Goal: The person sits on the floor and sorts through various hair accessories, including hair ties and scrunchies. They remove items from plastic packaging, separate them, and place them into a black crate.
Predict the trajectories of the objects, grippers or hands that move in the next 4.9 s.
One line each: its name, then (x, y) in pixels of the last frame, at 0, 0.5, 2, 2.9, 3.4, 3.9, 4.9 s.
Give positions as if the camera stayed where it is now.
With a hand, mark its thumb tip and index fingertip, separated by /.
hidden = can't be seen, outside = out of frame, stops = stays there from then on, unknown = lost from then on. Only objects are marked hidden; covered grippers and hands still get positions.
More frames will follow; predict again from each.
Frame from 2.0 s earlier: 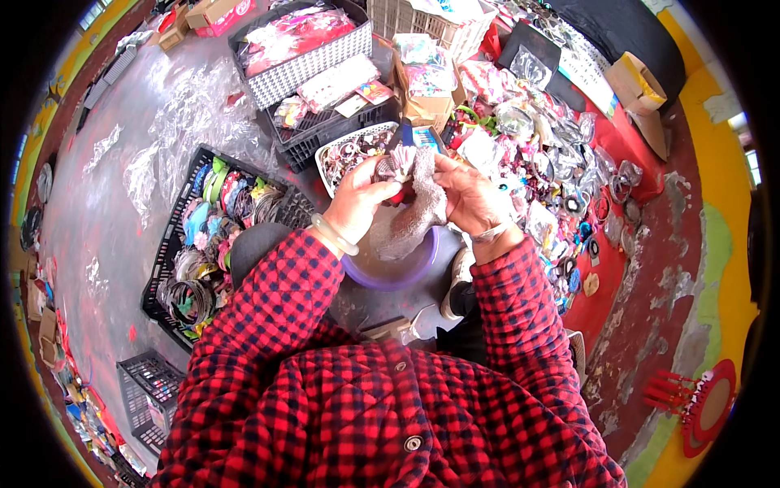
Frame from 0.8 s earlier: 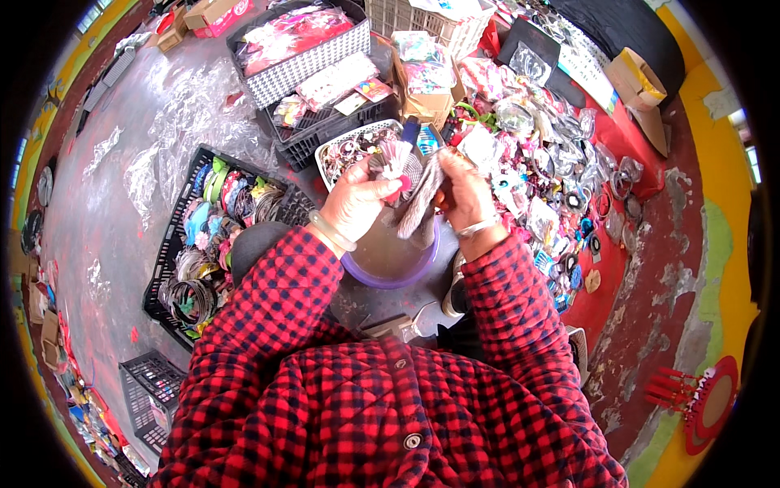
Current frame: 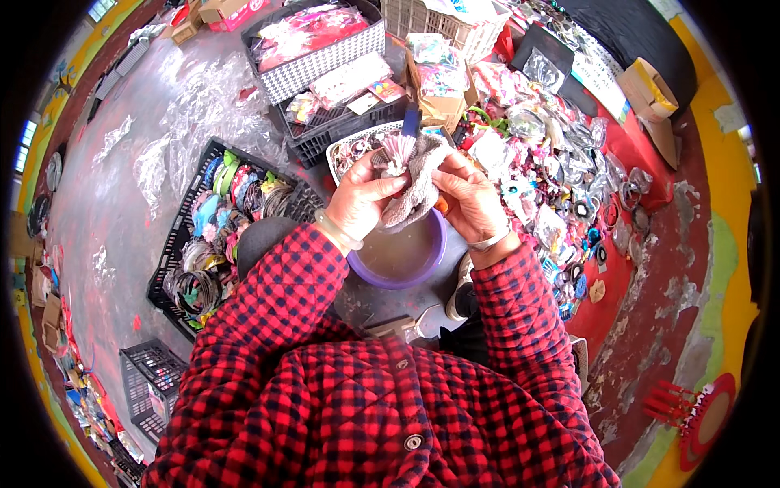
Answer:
navy headband with checked bow and red pom-poms: (397, 155) (401, 178) (467, 245) (446, 228) (405, 272) (423, 193) (437, 196)
gray-brown wiping cloth: (419, 185) (416, 215) (488, 223) (496, 185) (438, 263) (441, 230) (444, 236)
left hand: (401, 180)/(406, 152) (407, 194)/(412, 166) (467, 276)/(477, 237) (398, 247)/(398, 229) (378, 252)/(376, 243) (390, 149)/(385, 143) (443, 205)/(443, 183)
right hand: (438, 175)/(428, 154) (422, 177)/(424, 174) (503, 176)/(484, 176) (526, 144)/(502, 142) (437, 232)/(407, 233) (440, 177)/(430, 176) (457, 183)/(451, 177)

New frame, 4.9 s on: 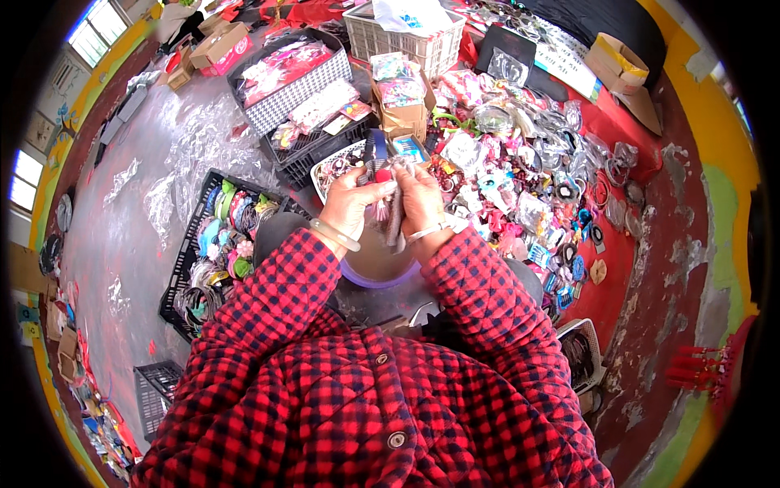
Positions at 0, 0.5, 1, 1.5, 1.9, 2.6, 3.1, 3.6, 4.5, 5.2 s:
navy headband with checked bow and red pom-poms: (380, 178) (359, 170) (373, 214) (381, 199) (375, 203) (364, 182) (395, 202) (374, 215) (354, 176) (367, 181)
gray-brown wiping cloth: (395, 213) (421, 176) (395, 200) (408, 198) (401, 201) (397, 182) (410, 161) (418, 193) (408, 210) (388, 224)
left hand: (385, 184)/(385, 167) (364, 175)/(365, 162) (389, 222)/(395, 202) (398, 212)/(401, 186) (391, 214)/(394, 194) (372, 191)/(374, 159) (406, 214)/(402, 180) (377, 229)/(383, 189) (364, 189)/(363, 159) (379, 197)/(376, 169)
right hand: (397, 166)/(392, 162) (442, 140)/(421, 139) (389, 197)/(380, 183) (398, 164)/(409, 169) (389, 183)/(388, 175) (402, 169)/(388, 144) (410, 159)/(406, 141) (419, 150)/(416, 166) (414, 158)/(393, 164) (388, 166)/(375, 162)

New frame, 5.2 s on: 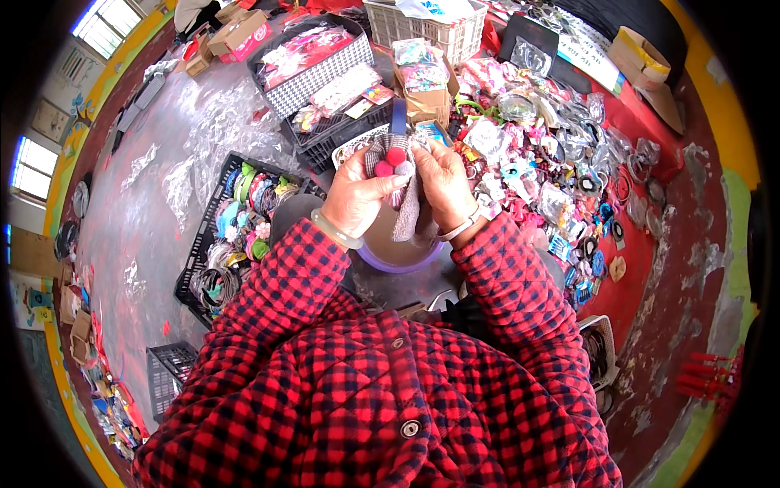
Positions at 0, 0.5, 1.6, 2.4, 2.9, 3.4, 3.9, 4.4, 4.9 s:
navy headband with checked bow and red pom-poms: (390, 160) (385, 155) (383, 151) (393, 201) (396, 198) (393, 182) (400, 184) (378, 160) (390, 166)
gray-brown wiping cloth: (411, 205) (419, 190) (410, 204) (414, 170) (410, 178) (408, 161) (423, 202) (456, 164) (419, 209)
left hand: (402, 176)/(400, 148) (392, 168)/(390, 142) (392, 164)/(390, 141) (391, 218)/(392, 208) (400, 213)/(397, 196) (401, 200)/(399, 186) (407, 198)/(405, 185) (384, 166)/(385, 144) (400, 176)/(399, 148)
right hand: (412, 145)/(399, 141) (429, 140)/(414, 140) (411, 148)/(400, 142) (422, 170)/(407, 150) (406, 188)/(399, 180) (404, 165)/(411, 157) (410, 158)/(413, 162) (473, 117)/(460, 117) (407, 156)/(406, 151)

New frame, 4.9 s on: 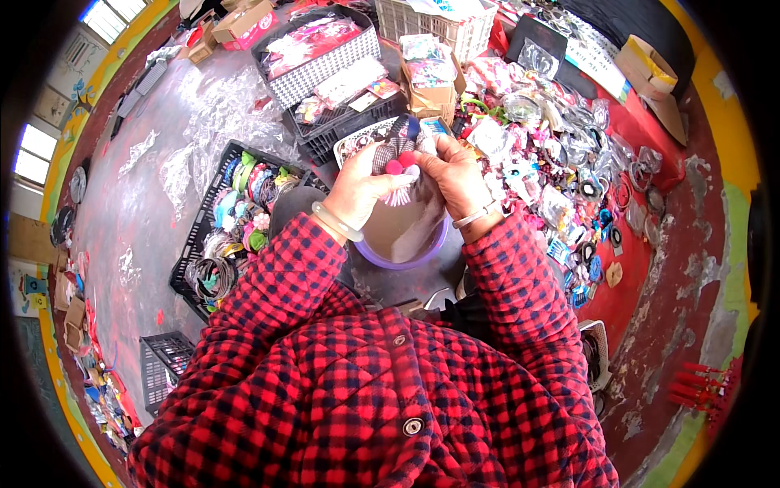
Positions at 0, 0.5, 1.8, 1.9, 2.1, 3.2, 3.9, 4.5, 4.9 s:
navy headband with checked bow and red pom-poms: (397, 162) (400, 171) (394, 187) (393, 193) (398, 180) (359, 149) (323, 125) (205, 262) (211, 274)
gray-brown wiping cloth: (424, 207) (427, 212) (426, 163) (406, 148) (434, 176) (390, 155) (393, 175) (421, 186) (436, 196)
left hand: (406, 173)/(407, 144) (400, 156)/(406, 142) (394, 165)/(403, 155) (394, 162)/(404, 153) (389, 152)/(402, 148) (341, 122)/(360, 117) (290, 110)/(313, 102) (194, 255)/(195, 250) (212, 279)/(212, 273)
right hand: (414, 153)/(413, 148) (414, 153)/(411, 150) (421, 147)/(413, 138) (411, 156)/(404, 142) (460, 122)/(448, 121) (414, 165)/(396, 142) (403, 175)/(391, 149) (436, 167)/(428, 157) (451, 172)/(442, 163)

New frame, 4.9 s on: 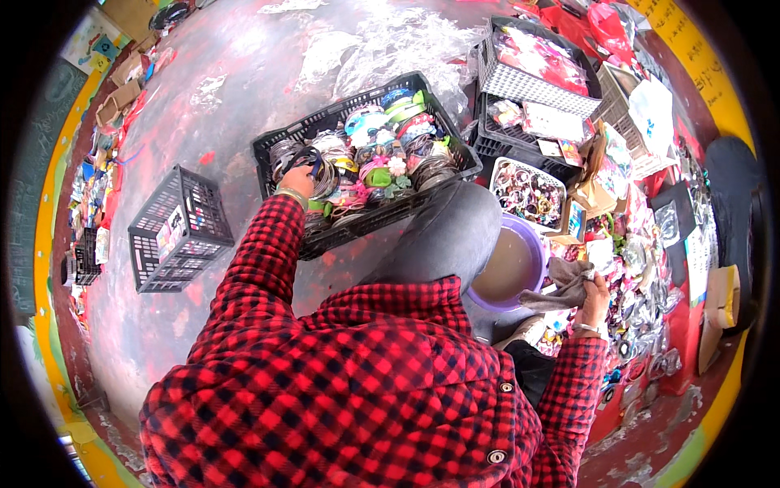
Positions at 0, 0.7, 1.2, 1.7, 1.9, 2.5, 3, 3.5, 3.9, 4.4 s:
gray-brown wiping cloth: (563, 284) (648, 337) (640, 350) hidden hidden hidden (611, 392) (631, 335) (632, 292) (620, 276)
clear plastic bag of thin headbands: (598, 346) (598, 346) (598, 346) (598, 346) (601, 342) (611, 354) (638, 368) (641, 279) (625, 178) (623, 214)
left hand: (310, 174)/(313, 168) (388, 138)/(386, 134) (575, 244)/(577, 240) (568, 254)/(570, 252) (561, 259)/(562, 257) (558, 267)/(558, 265) (560, 274)/(558, 273) (630, 223)/(634, 267) (600, 167)/(607, 154) (596, 195)/(609, 183)
right hand: (587, 279)/(586, 266) (677, 361)/(680, 343) (673, 343)/(676, 339) (583, 362)/(588, 354) (575, 341)/(583, 333) (600, 364)/(604, 367) (635, 393)/(641, 391) (637, 334)/(648, 323) (655, 271)/(665, 257) (647, 252)/(637, 232)

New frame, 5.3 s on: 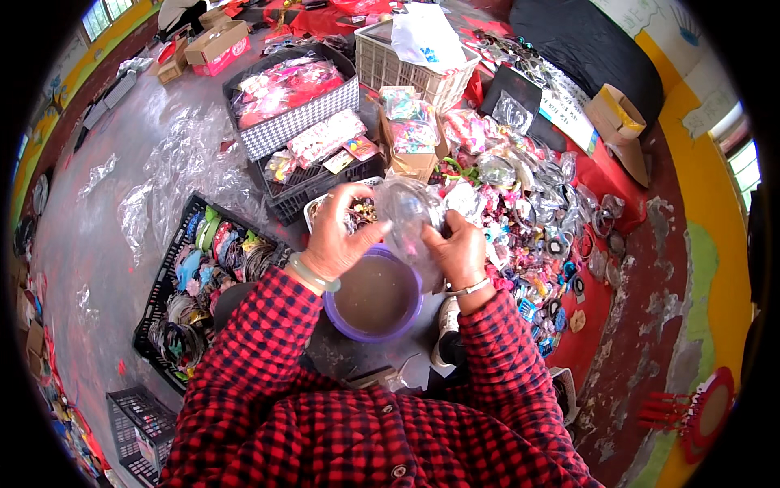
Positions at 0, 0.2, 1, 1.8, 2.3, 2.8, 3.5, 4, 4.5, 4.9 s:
gray-brown wiping cloth: (442, 234) (420, 236) (422, 242) hidden hidden hidden hidden (423, 276) hidden hidden
clear plastic bag of thin headbands: (409, 222) (394, 210) (391, 232) (395, 249) (394, 251) (373, 217) (380, 223) (384, 226) (366, 212) (382, 235)
left hand: (389, 226)/(370, 192) (401, 228)/(384, 221) (379, 221)/(369, 217) (390, 234)/(387, 233) (387, 228)/(386, 235) (372, 227)/(380, 224) (387, 245)/(395, 243) (380, 251)/(387, 248) (381, 241)/(390, 237) (383, 238)/(389, 233)
right hand: (426, 227)/(441, 232) (406, 234)/(428, 234) (404, 241)/(420, 228) (406, 244)/(416, 219) (413, 243)/(413, 214) (400, 248)/(411, 220) (413, 237)/(415, 234) (416, 231)/(416, 231) (400, 250)/(409, 249) (406, 243)/(413, 247)

